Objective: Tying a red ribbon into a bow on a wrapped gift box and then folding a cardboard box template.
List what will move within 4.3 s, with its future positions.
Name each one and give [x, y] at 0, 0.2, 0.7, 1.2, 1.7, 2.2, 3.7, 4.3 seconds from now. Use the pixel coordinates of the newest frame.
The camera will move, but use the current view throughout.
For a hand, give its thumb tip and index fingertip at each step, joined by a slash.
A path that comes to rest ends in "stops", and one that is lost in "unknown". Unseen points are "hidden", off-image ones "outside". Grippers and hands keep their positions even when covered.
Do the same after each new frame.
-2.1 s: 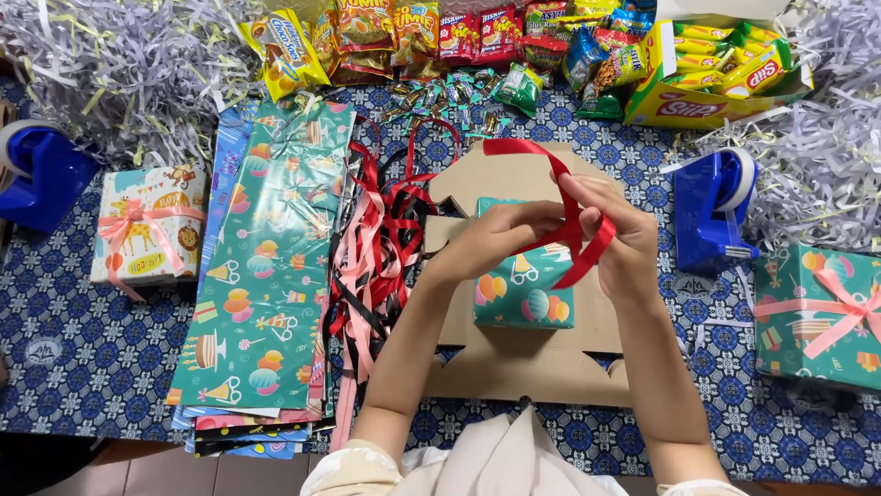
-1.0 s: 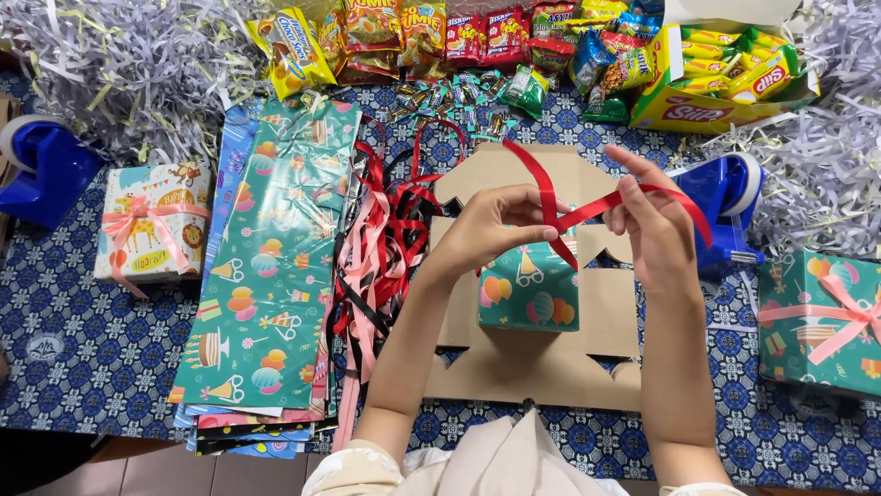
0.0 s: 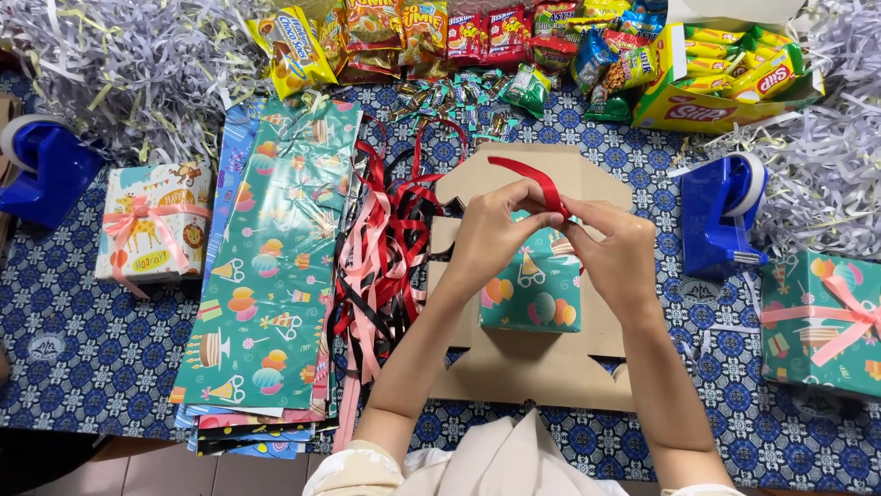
red satin ribbon: [559, 208] [556, 207] [556, 218] [555, 214] [559, 218] [563, 199] [527, 249] [529, 256]
left hand: [562, 224]/[555, 210] [564, 218]/[552, 210] [557, 215]/[552, 205] [555, 203]/[548, 195] [558, 205]/[559, 186] [551, 184]/[557, 195] [459, 235]/[474, 232] [450, 244]/[463, 242]
right hand: [559, 224]/[556, 196] [556, 218]/[561, 178] [563, 225]/[565, 190] [552, 236]/[568, 195] [543, 222]/[541, 222] [584, 213]/[577, 201] [651, 235]/[632, 228] [654, 243]/[637, 236]

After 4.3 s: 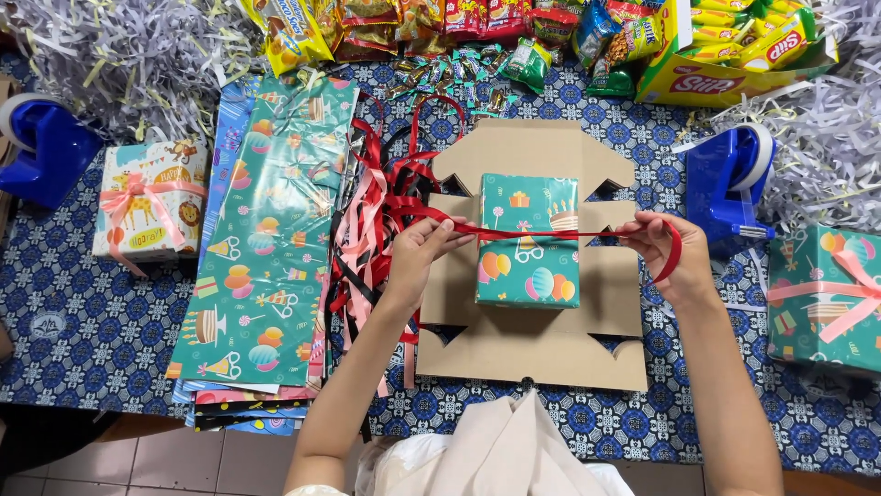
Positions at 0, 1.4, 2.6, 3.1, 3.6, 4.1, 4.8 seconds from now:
left hand: [448, 222]/[461, 220] [461, 202]/[468, 217] [467, 209]/[478, 224] [479, 273]/[488, 299] [521, 307]/[526, 303] [525, 249]/[507, 245] [528, 278]/[520, 271]
right hand: [657, 221]/[640, 214] [609, 224]/[596, 240] [542, 250]/[564, 247] stops

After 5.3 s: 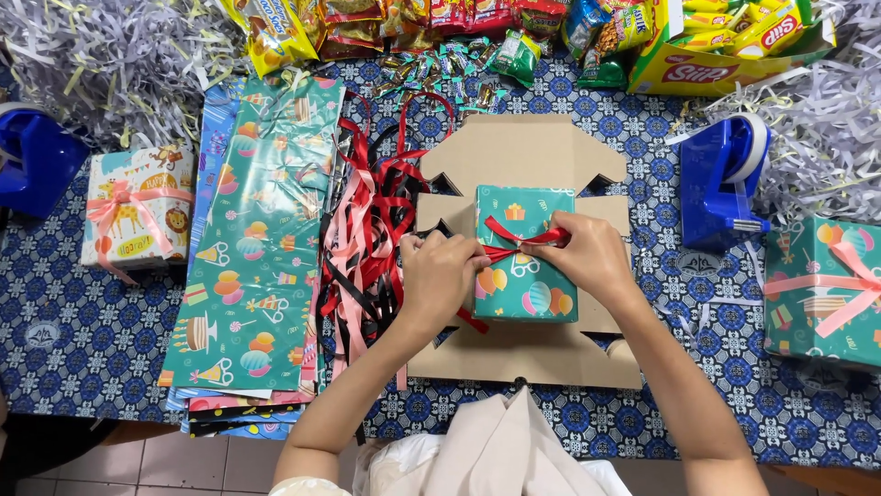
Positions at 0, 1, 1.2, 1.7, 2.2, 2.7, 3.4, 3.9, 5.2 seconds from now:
red satin ribbon: [519, 245] [522, 240] [525, 242] [523, 238] [524, 240] [525, 240] [524, 240] [524, 241] [538, 253]
left hand: [489, 260]/[480, 258] [540, 271]/[524, 271] [527, 252]/[518, 258] [522, 238]/[518, 241] [523, 238]/[521, 229] [526, 242]/[525, 234] [520, 236]/[521, 230] [521, 238]/[522, 229] [522, 252]/[529, 237]
right hand: [529, 250]/[555, 249] [532, 251]/[556, 248] [534, 249]/[556, 248] [534, 247]/[556, 248] [533, 247]/[554, 248] [535, 248]/[555, 248] [533, 247]/[556, 248] [534, 247]/[555, 249] [629, 319]/[599, 290]

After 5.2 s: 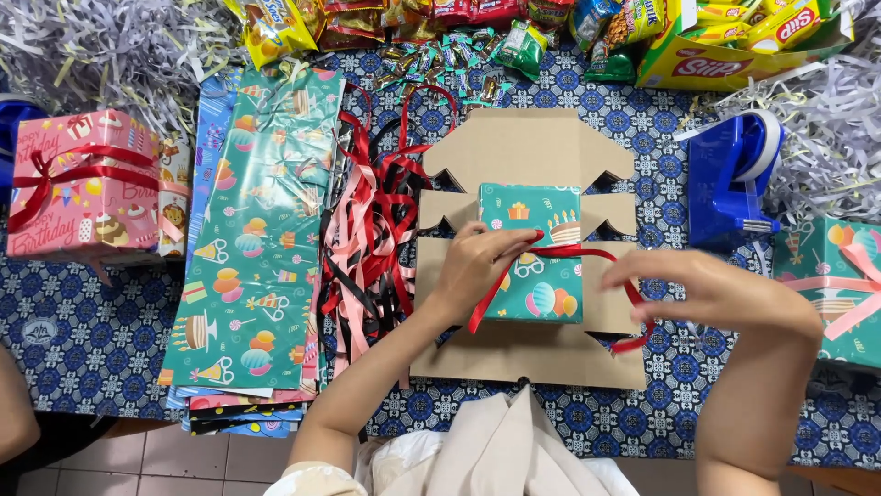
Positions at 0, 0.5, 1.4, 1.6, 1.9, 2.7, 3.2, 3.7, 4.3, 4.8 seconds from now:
red satin ribbon: [542, 251] [541, 251] [539, 253] [539, 254] [538, 253] [529, 235] stops
left hand: [526, 249]/[534, 234] [524, 246]/[538, 234] [526, 245]/[536, 230] [525, 246]/[531, 232] [523, 246]/[533, 233] [524, 239]/[530, 223] [523, 235]/[539, 225] [523, 226]/[526, 209] stops
right hand: [635, 320]/[605, 289] [585, 258]/[587, 265] [593, 265]/[594, 275] [587, 262]/[596, 275] [589, 260]/[593, 260] [536, 229]/[538, 229] [546, 235]/[548, 239] [551, 225]/[545, 211] [547, 231]/[541, 218] [551, 225]/[549, 205]

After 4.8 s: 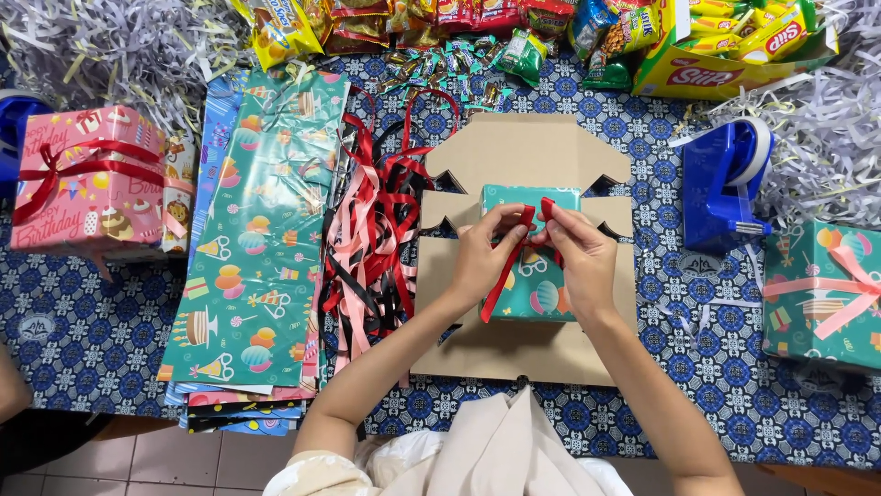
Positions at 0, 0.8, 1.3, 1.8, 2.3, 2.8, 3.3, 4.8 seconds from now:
right hand: [552, 224]/[551, 204] [574, 221]/[564, 226] [557, 230]/[549, 226] [551, 220]/[543, 217] [544, 226]/[539, 233] [536, 232]/[536, 227] [536, 234]/[539, 217] [550, 221]/[545, 232]

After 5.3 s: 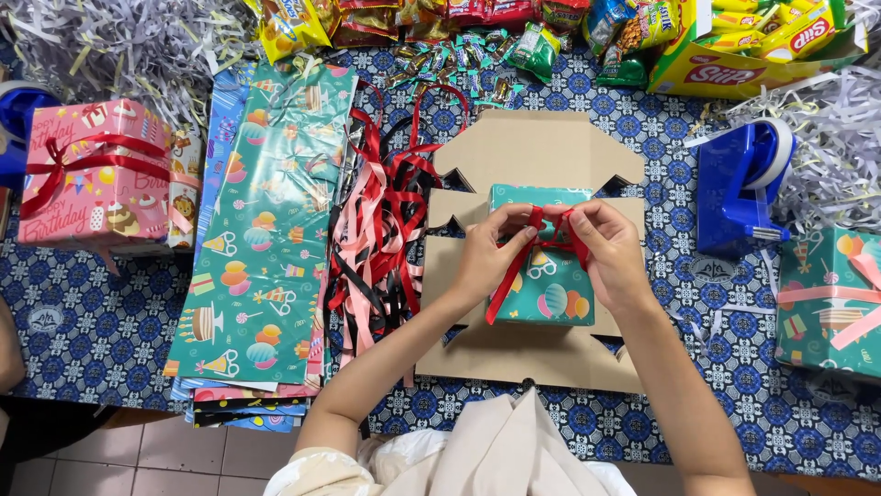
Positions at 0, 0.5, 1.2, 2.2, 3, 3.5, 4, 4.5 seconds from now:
left hand: [535, 230]/[537, 208] [536, 231]/[540, 208] [536, 231]/[539, 208] [540, 232]/[542, 210] [535, 231]/[531, 212] [538, 230]/[540, 219] [534, 228]/[538, 217] [534, 238]/[547, 231]
right hand: [570, 209]/[562, 216] [553, 218]/[554, 212] [559, 221]/[554, 207] [550, 224]/[561, 208] [550, 227]/[560, 217] [542, 232]/[552, 217] [542, 255]/[558, 227] [541, 242]/[546, 219]

